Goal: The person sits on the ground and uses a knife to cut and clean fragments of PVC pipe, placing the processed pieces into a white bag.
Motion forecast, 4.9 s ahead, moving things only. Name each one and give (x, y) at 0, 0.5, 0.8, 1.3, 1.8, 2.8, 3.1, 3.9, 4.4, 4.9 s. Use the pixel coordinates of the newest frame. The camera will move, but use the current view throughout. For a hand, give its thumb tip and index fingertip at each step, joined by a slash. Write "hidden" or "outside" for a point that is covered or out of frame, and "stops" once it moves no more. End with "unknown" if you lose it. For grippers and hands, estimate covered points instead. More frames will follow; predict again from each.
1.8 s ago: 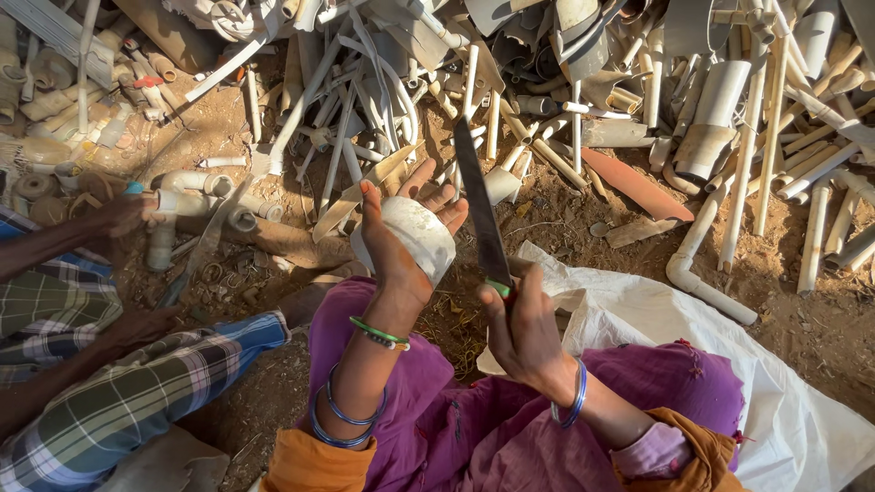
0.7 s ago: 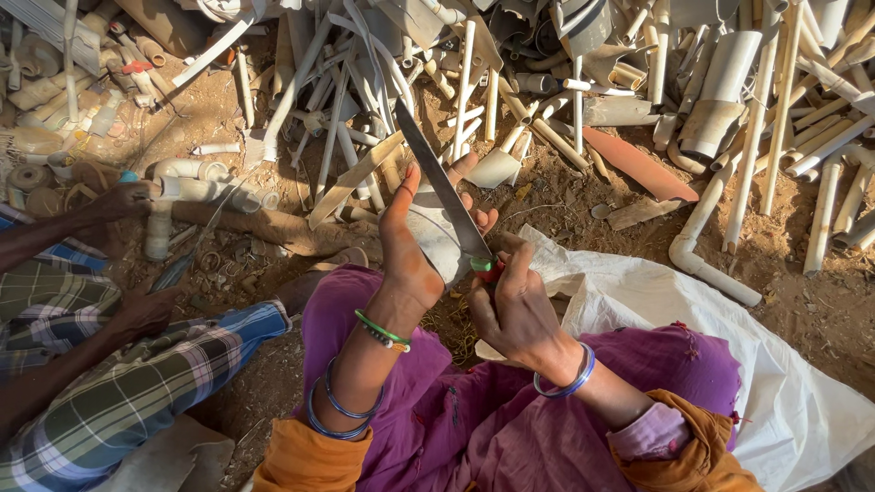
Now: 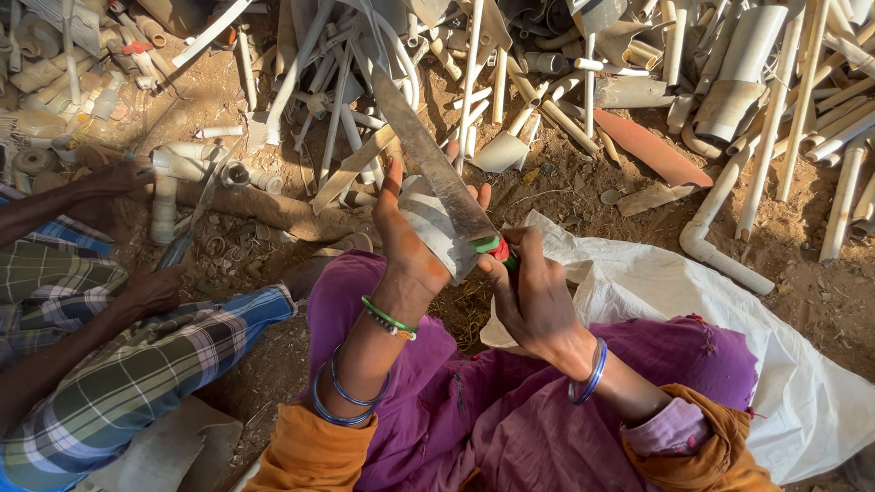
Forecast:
long knife with green and red handle: (446, 184) (462, 186) (475, 176) (496, 176) (444, 208) (453, 191) (473, 183) (491, 179) (476, 180) (516, 163)
wide white PVC pipe ring: (437, 227) (434, 227) (439, 228) (442, 232) (450, 229) (463, 219) (458, 219) (445, 223) stops
left hand: (388, 166)/(451, 158) (384, 161)/(465, 140) (394, 165)/(476, 149) (398, 161)/(472, 143) (400, 164)/(480, 151) (430, 183)/(526, 194) (437, 188)/(535, 189) (460, 184)/(524, 192) (446, 178)/(518, 184) (490, 197)/(536, 195)
right hand: (486, 263)/(507, 241) (482, 271)/(501, 268) (492, 259)/(509, 246) (496, 258)/(521, 241) (484, 284)/(504, 266) (484, 272)/(512, 241) (504, 263)/(532, 212) (498, 266)/(522, 236) (509, 267)/(518, 231) (522, 255)/(528, 231)

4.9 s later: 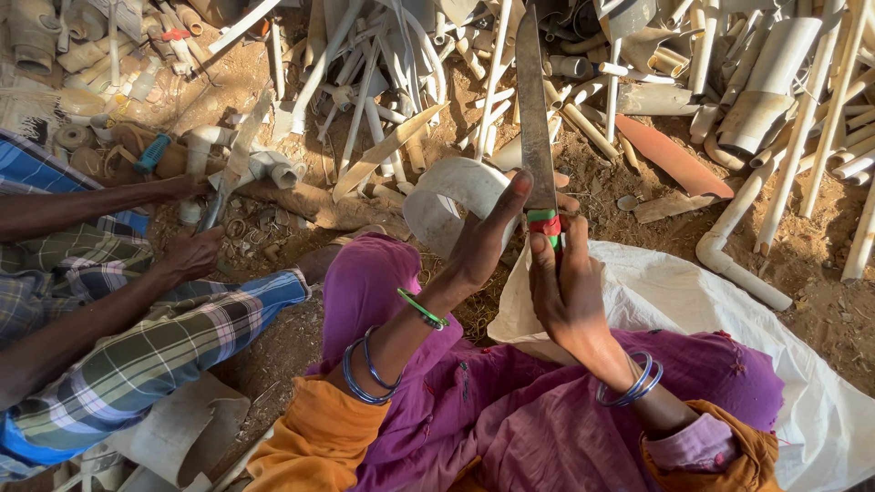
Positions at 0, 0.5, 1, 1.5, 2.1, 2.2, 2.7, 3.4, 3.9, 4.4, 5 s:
long knife with green and red handle: (536, 150) (504, 159) (482, 195) (511, 167) (490, 185) (499, 168) (474, 198) (503, 177) (524, 176) (518, 174) (537, 173)
wide white PVC pipe ring: (457, 208) (458, 204) (445, 200) (448, 204) (447, 204) (450, 209) (447, 204) (454, 202) (482, 220) (465, 210) (469, 213)
left hand: (509, 183)/(555, 185) (511, 175)/(552, 175) (479, 164)/(532, 165) (479, 168)/(531, 161) (482, 170)/(533, 165) (489, 172)/(534, 171) (462, 157)/(514, 155) (478, 169)/(531, 163) (536, 197)/(538, 198) (501, 178)/(521, 169) (535, 205)/(569, 191)
right hand: (538, 242)/(545, 220) (521, 265)/(529, 247) (509, 276)/(526, 253) (516, 262)/(535, 239) (510, 270)/(528, 248) (517, 264)/(537, 238) (509, 281)/(530, 245) (526, 272)/(540, 253) (540, 253)/(549, 263) (534, 252)/(530, 262) (544, 249)/(554, 255)

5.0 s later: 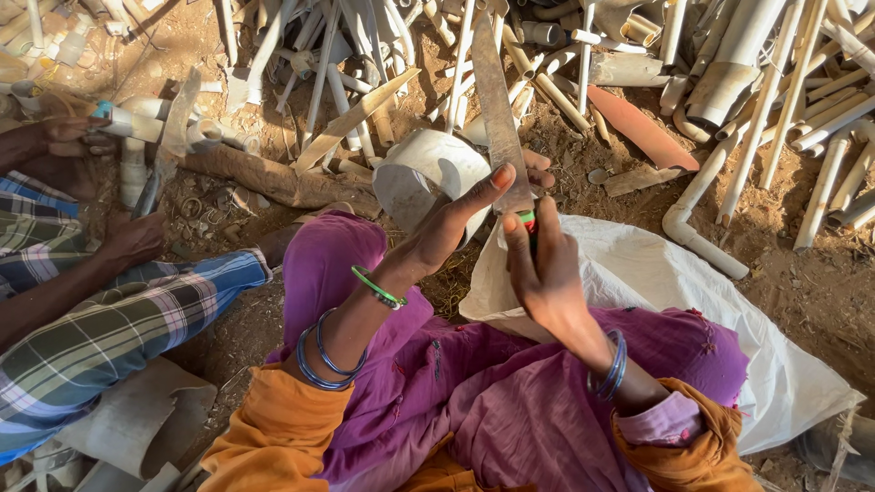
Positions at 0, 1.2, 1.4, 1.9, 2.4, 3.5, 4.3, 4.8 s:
long knife with green and red handle: (503, 144) (504, 139) (455, 196) (479, 163) (464, 193) (482, 161) (679, 202) (465, 187)
wide white PVC pipe ring: (432, 184) (445, 183) (450, 180) (458, 178) (449, 186) (431, 194) (425, 177) (414, 181)
left hand: (498, 175)/(535, 162) (478, 175)/(528, 163) (447, 161)/(532, 153) (487, 186)/(542, 183) (467, 162)/(528, 154) (382, 136)/(468, 115) (351, 113)/(435, 88) (355, 116)/(433, 101)
right hand: (510, 222)/(521, 229) (506, 220)/(530, 208) (474, 255)/(503, 251) (496, 237)/(522, 237) (487, 239)/(519, 233) (487, 229)/(514, 232) (577, 249)/(607, 208) (476, 255)/(489, 228)

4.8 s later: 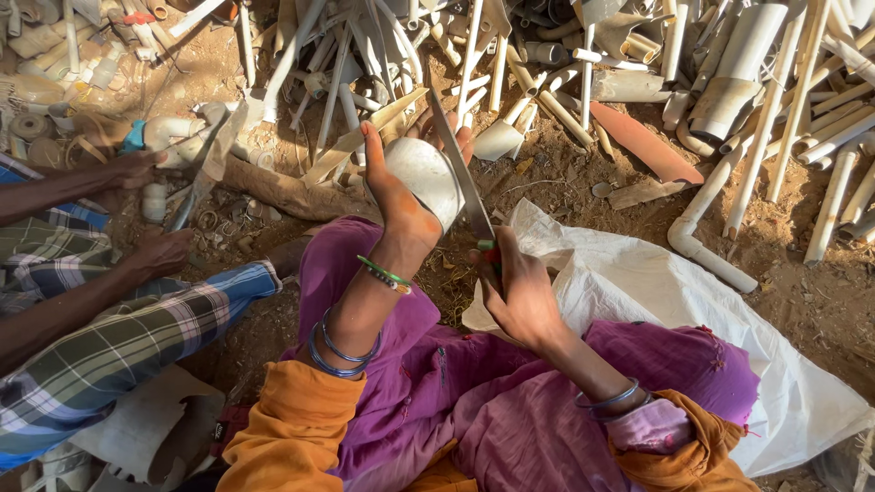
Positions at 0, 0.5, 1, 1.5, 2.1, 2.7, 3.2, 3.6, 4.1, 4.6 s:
long knife with green and red handle: (468, 191) (504, 172) (556, 163) (571, 134) (542, 140) (537, 152) (531, 153) (476, 191) (468, 195) (507, 170)
wide white PVC pipe ring: (417, 186) (424, 181) (441, 195) (439, 191) (450, 193) (448, 196) (442, 199) (447, 192) (439, 191) (444, 198)
left hand: (358, 123)/(435, 107) (364, 115)/(435, 100) (414, 127)/(462, 133) (421, 120)/(466, 130) (440, 122)/(475, 132) (446, 123)/(476, 134) (458, 132)/(482, 146) (429, 124)/(493, 134) (430, 131)/(487, 136) (432, 130)/(479, 144)
right hand: (479, 258)/(492, 232) (493, 245)/(505, 242) (549, 192)/(532, 192) (568, 173)/(550, 183) (546, 165)/(523, 181) (541, 177)/(518, 188) (525, 190)/(511, 185) (471, 241)/(483, 232) (470, 244)/(477, 247) (478, 239)/(497, 227)

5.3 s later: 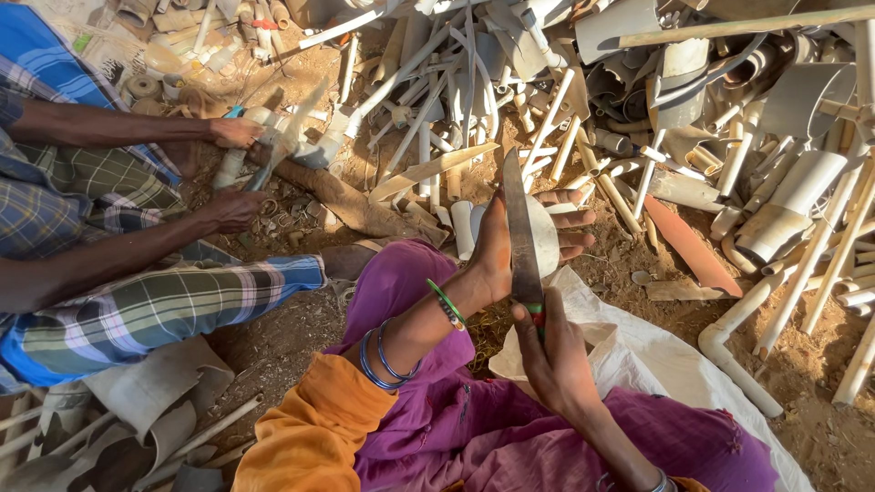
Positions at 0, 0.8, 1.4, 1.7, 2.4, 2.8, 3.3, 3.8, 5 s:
long knife with green and red handle: (524, 260) (636, 247) (577, 248) (587, 240) (555, 268) (548, 272) (622, 257) (605, 278) (612, 347)
wide white PVC pipe ring: (515, 241) (545, 258) (517, 246) (519, 240) (507, 263) (504, 260) (383, 175) (205, 216) (601, 285)
left hand: (503, 169)/(585, 194) (572, 226)/(609, 231) (547, 198)/(600, 219) (532, 200)/(593, 213) (527, 200)/(573, 225) (520, 195)/(570, 224) (359, 110)/(398, 107) (153, 165)/(198, 158) (630, 252)/(623, 263)
right hand: (525, 299)/(538, 295) (587, 292)/(584, 313) (560, 297)/(578, 279) (564, 296)/(572, 305) (537, 318)/(551, 323) (531, 323)/(543, 325) (586, 307)/(588, 303) (592, 299)/(585, 293) (605, 322)/(610, 310)

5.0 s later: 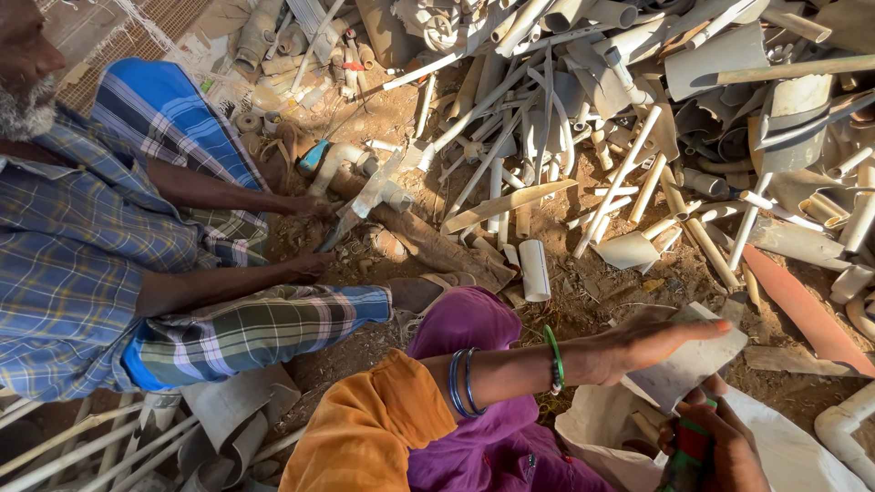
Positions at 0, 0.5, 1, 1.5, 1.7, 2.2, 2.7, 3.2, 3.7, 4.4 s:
long knife with green and red handle: (693, 430) (695, 465) outside (791, 484) (770, 482) outside (708, 443) (719, 433) (736, 434) (819, 450)
wide white PVC pipe ring: (684, 358) (696, 383) outside (858, 409) (834, 413) (816, 444) (675, 408) (681, 419) (691, 432) (757, 435)
white woven sack: (752, 444) (752, 444) (752, 444) outside outside outside (786, 480) stops
off-white PVC elbow fitting: (380, 191) (380, 191) (380, 191) (380, 191) (380, 191) (380, 191) (380, 191) (380, 191) (490, 219) hidden
left hand: (723, 331)/(712, 336) (699, 326)/(642, 338) (643, 336)/(655, 369) (640, 360)/(614, 374) (703, 384)/(679, 382) (630, 369)/(617, 341) (572, 372)/(594, 344) (528, 226)/(533, 194) (434, 234)/(453, 199) (625, 423)/(624, 406)
right hand: (687, 401)/(693, 385) (707, 400)/(698, 397) outside/(862, 434) (837, 423)/(804, 408) (827, 432)/(800, 408) (803, 457)/(754, 440) (700, 435)/(679, 423) (713, 422)/(694, 420) (726, 433)/(705, 431) (803, 452)/(778, 439)

